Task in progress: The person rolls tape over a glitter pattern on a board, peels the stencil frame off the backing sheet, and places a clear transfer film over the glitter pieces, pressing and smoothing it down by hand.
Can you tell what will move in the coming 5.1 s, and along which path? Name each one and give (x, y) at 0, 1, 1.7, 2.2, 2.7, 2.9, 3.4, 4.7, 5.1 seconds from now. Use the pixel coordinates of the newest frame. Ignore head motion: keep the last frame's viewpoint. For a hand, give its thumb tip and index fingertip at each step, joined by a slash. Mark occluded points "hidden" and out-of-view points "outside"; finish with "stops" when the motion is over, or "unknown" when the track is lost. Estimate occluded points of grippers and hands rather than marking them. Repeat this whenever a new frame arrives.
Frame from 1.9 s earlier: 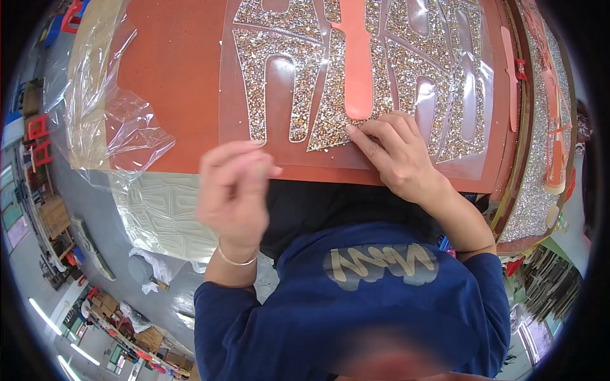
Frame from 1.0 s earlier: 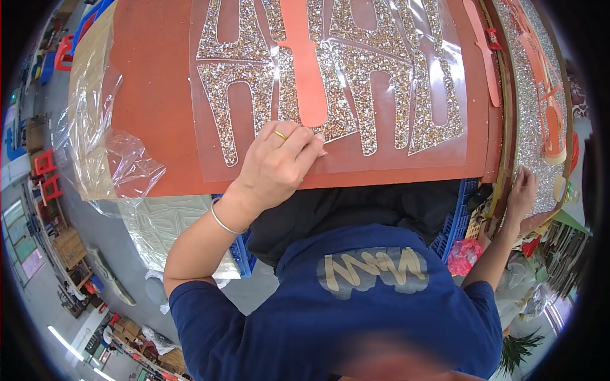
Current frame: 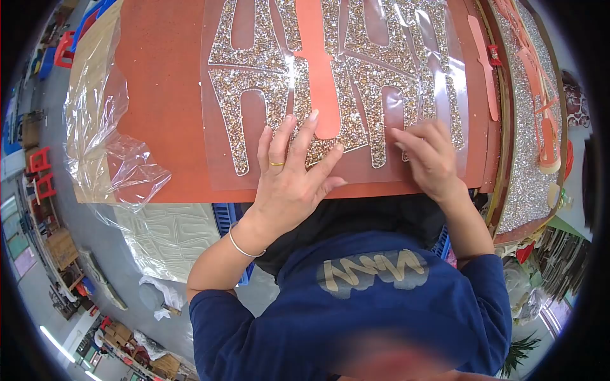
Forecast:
left hand: (334, 177)/(334, 151) (344, 190)/(350, 145) (350, 176)/(341, 132) (248, 175)/(241, 171) (226, 186)/(219, 180) (234, 185)/(226, 179) (240, 186)/(221, 180) (256, 192)/(235, 157) (280, 192)/(248, 157)
right hand: (406, 149)/(394, 134) (516, 184)/(517, 180) (513, 180)/(514, 174) (518, 175)/(520, 170) (258, 181)/(251, 175) (251, 180)/(239, 173) (243, 175)/(232, 166) (514, 185)/(515, 183) (361, 165)/(358, 161)

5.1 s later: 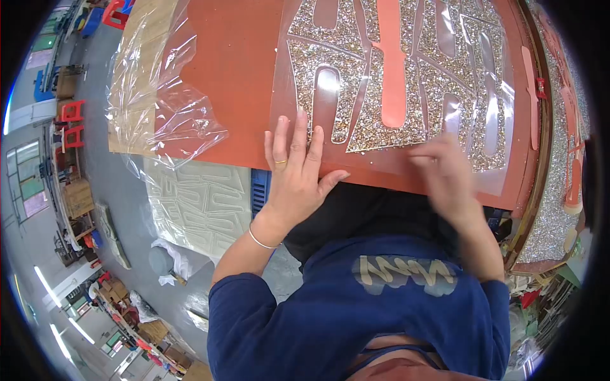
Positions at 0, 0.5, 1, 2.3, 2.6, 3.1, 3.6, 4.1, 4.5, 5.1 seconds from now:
pink stencil cut-out strip: (392, 52) (392, 52) (392, 52) (398, 53) (401, 52) hidden (376, 125) (513, 165) (536, 99) (551, 122)
clear transfer film: (162, 100) (162, 100) (162, 100) (162, 100) (162, 100) (162, 100) (162, 100) (162, 100) (162, 100) (426, 20)
glitter pattern backing sheet: (410, 55) (410, 55) (410, 55) (410, 55) (410, 55) (441, 46) (525, 114) stops
left hand: (342, 171)/(318, 130) (338, 164)/(324, 135) (345, 168)/(333, 141) (400, 128)/(402, 112) (409, 107)/(397, 104) unknown
right hand: (424, 158)/(423, 153) (351, 156)/(337, 131) (400, 140)/(389, 119) (541, 224)/(543, 221) (440, 208)/(457, 184) (432, 182)/(438, 146) (533, 261)/(541, 217) (505, 216)/(511, 182) (545, 121)/(551, 111) (566, 111)/(558, 100)

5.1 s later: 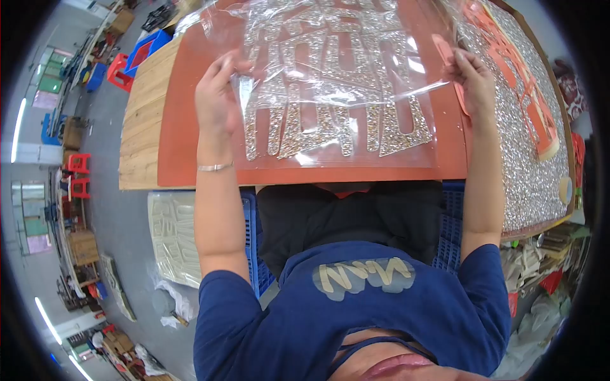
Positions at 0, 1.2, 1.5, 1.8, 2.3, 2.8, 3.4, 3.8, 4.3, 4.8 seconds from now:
clear transfer film: (338, 52) (333, 58) (335, 52) (364, 47) (344, 68) (351, 79) (350, 79) (365, 73) (355, 56) (346, 51)
left hand: (231, 60)/(240, 50) (226, 122)/(221, 135) (210, 125)/(218, 135) (198, 111)/(213, 127) (225, 150)/(226, 147) (231, 150)/(229, 155) (240, 159)/(229, 148) (245, 161)/(239, 146) (270, 150)/(239, 129) (278, 54)/(259, 47)
right hand: (459, 52)/(451, 51) (439, 141)/(435, 135) (441, 154)/(437, 144) (446, 155)/(440, 139) (444, 154)/(443, 143) (438, 154)/(437, 143) (432, 157)/(432, 145) (434, 164)/(430, 147) (412, 165)/(437, 130) (383, 45)/(399, 28)

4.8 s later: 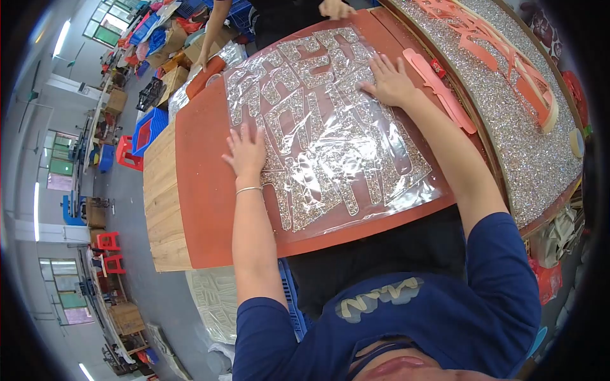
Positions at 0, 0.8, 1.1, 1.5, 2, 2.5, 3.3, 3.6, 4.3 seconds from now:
clear transfer film: (319, 129) (319, 134) (301, 143) (300, 140) (307, 140) (314, 140) (309, 144) (307, 157) (315, 147)
glitter pattern backing sheet: (319, 129) (316, 138) (296, 149) (297, 143) (307, 141) (315, 138) (314, 137) (312, 150) (320, 140)
left hand: (265, 130)/(246, 125) (262, 208)/(241, 202) (267, 210)/(252, 195) (267, 198)/(255, 190) (271, 196)/(254, 183) (277, 196)/(262, 182) (241, 225)/(238, 221) (248, 245)/(254, 244) (248, 244)/(257, 250)
right hand: (359, 87)/(369, 61) (374, 212)/(352, 200) (344, 212)/(342, 182) (350, 206)/(349, 176) (353, 207)/(351, 178) (355, 221)/(353, 195) (286, 194)/(284, 190) (270, 248)/(264, 241) (256, 249)/(258, 243)

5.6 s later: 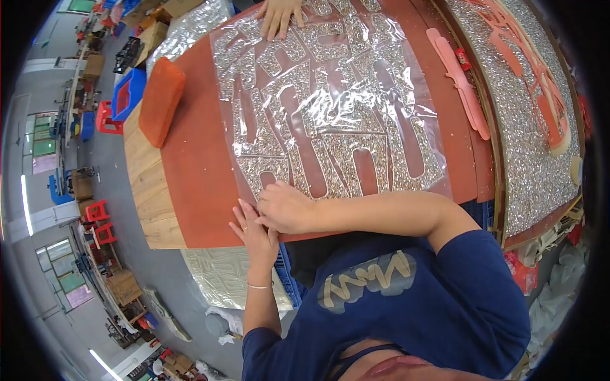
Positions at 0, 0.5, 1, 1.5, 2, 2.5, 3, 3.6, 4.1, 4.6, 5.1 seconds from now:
clear transfer film: (324, 105) (325, 106) (308, 113) (310, 108) (314, 109) (318, 118) (319, 126) stops
right hand: (263, 223)/(268, 213) (275, 216)/(267, 203) (311, 161)/(290, 155) (351, 121)/(337, 117) (352, 115)/(342, 111) stops

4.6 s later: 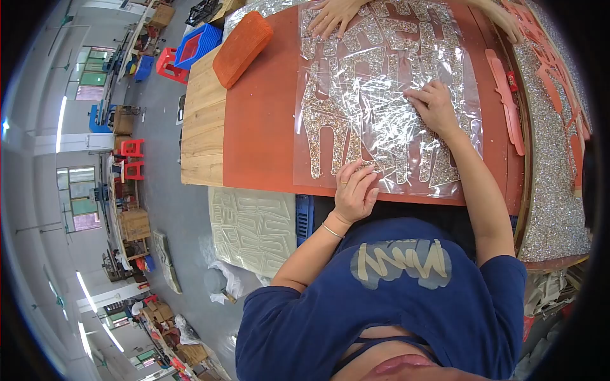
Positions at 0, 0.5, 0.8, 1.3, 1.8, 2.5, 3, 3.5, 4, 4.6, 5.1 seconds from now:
clear transfer film: (388, 94) (388, 95) (389, 94) (393, 90) (393, 90) (393, 89) (393, 91) (409, 83) (394, 90) (394, 89) (387, 87)
left hand: (378, 188)/(374, 174) (376, 187)/(373, 174) (371, 182)/(366, 166) (360, 136)/(337, 120) (359, 137)/(338, 124) (346, 136)/(330, 125) (343, 136)/(329, 125) (535, 177)/(537, 172) (539, 195)/(538, 191) (344, 115)/(343, 112) (324, 112)/(327, 105)

